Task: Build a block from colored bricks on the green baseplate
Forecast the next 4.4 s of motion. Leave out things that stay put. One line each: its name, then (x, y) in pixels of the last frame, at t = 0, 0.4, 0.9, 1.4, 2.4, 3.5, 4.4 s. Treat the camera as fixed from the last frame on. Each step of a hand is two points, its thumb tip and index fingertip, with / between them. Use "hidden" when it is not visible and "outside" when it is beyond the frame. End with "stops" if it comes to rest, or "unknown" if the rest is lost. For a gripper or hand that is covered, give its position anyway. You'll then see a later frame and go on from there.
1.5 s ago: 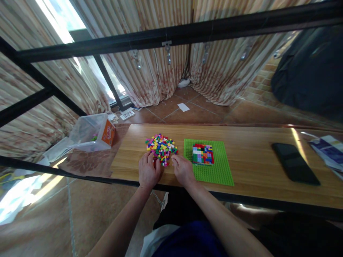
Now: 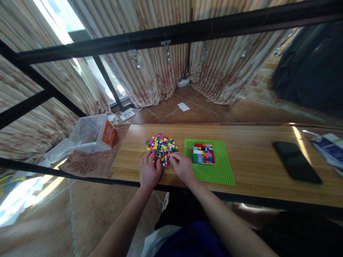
small pink brick: (170, 158) (180, 160) (208, 161) (205, 159) (205, 160) hidden hidden
right hand: (171, 158)/(166, 157) (183, 163)/(177, 162) (211, 163)/(207, 162) (207, 160)/(205, 160) (205, 160)/(205, 160) (167, 166)/(168, 166) (171, 164)/(169, 166)

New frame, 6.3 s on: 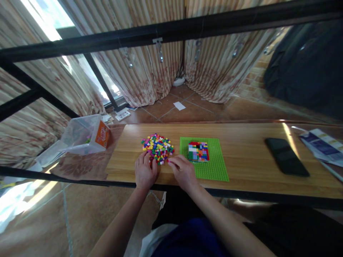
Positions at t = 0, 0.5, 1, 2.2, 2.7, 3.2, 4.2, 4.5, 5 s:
small red brick: (168, 161) (204, 159) (203, 157) (202, 156) (201, 156) hidden hidden hidden hidden
small dark brick: hidden hidden hidden hidden hidden hidden (171, 166) (195, 166) (205, 157)
right hand: (171, 162)/(167, 163) (207, 161)/(204, 160) (203, 158)/(203, 158) (202, 157)/(203, 156) (201, 157)/(202, 156) (202, 158)/(201, 157) (172, 166)/(169, 169) (196, 168)/(194, 167) (206, 158)/(205, 158)

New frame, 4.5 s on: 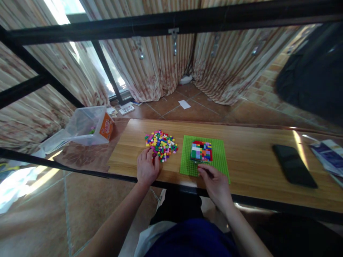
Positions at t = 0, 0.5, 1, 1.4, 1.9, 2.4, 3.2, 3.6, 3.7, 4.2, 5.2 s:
small dark brick: (198, 166) (209, 158) (208, 157) (207, 157) (207, 157) hidden hidden hidden hidden hidden hidden
small magenta brick: hidden hidden hidden hidden hidden hidden hidden (168, 163) (168, 163) (187, 171) (208, 157)
right hand: (199, 168)/(197, 167) (210, 160)/(208, 159) (208, 159)/(209, 157) (206, 158)/(209, 154) (204, 156)/(208, 154) (213, 158)/(212, 156) (165, 162)/(164, 164) (169, 164)/(167, 167) (169, 164)/(168, 168) (190, 172)/(185, 173) (209, 158)/(208, 158)

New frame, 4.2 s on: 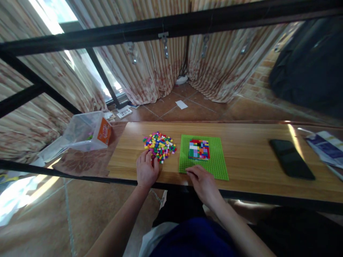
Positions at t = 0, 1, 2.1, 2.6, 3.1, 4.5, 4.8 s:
green baseplate with multicolored brick block: (203, 156) (203, 156) (202, 156) (214, 162) (206, 166) (202, 167) (202, 167)
small magenta brick: (186, 171) (207, 156) hidden hidden hidden hidden hidden
left hand: (156, 159)/(153, 152) (156, 158)/(153, 151) (156, 158)/(153, 152) (156, 159)/(153, 152) (154, 158)/(153, 151) (164, 147)/(162, 145) (161, 148)/(163, 146)
right hand: (189, 172)/(184, 173) (207, 157)/(206, 157) (198, 157)/(198, 140) (204, 157)/(217, 144) (202, 163)/(219, 153) (217, 174)/(220, 171) (218, 175)/(220, 172)

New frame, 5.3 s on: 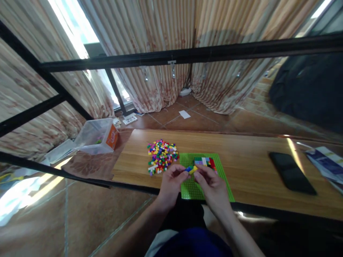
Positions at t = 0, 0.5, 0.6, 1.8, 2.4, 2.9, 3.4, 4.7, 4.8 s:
yellow brick: (193, 170) (196, 191) (196, 192) (196, 160) stops
left hand: (189, 172)/(185, 171) (199, 185)/(197, 190) (198, 186)/(197, 192) (175, 174)/(176, 176) (176, 175)/(176, 176) (176, 175)/(176, 177) (176, 175)/(176, 176) (172, 172)/(175, 173) (172, 172)/(175, 172)
right hand: (196, 173)/(194, 168) (197, 188)/(193, 184) (197, 190)/(192, 186) (198, 160)/(199, 165) (196, 163)/(196, 159) (195, 163)/(196, 159) (195, 164)/(195, 160) (175, 173)/(170, 172) (179, 173)/(172, 170)

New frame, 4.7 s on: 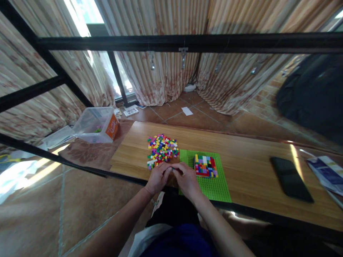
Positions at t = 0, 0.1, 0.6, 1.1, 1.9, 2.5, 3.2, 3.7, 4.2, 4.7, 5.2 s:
small blue brick: (171, 167) (174, 166) (201, 154) (199, 156) stops
blue brick: hidden hidden hidden hidden hidden hidden (171, 167) (170, 168) (170, 169) (212, 155) (203, 156)
left hand: (171, 168)/(174, 169) (171, 168)/(174, 168) (172, 168)/(174, 168) (172, 169)/(174, 169) (173, 169)/(174, 169) (173, 169)/(174, 168) (171, 169)/(173, 163) (171, 171)/(172, 161) (172, 171)/(173, 163) (173, 172)/(174, 166) (172, 172)/(174, 167)
right hand: (174, 169)/(169, 167) (178, 169)/(172, 166) (205, 156)/(200, 155) (200, 156)/(195, 152) (200, 156)/(196, 157) (200, 155)/(196, 157) (198, 157)/(194, 154) (173, 169)/(169, 170) (173, 169)/(169, 172) (211, 157)/(208, 154) (205, 156)/(201, 156)

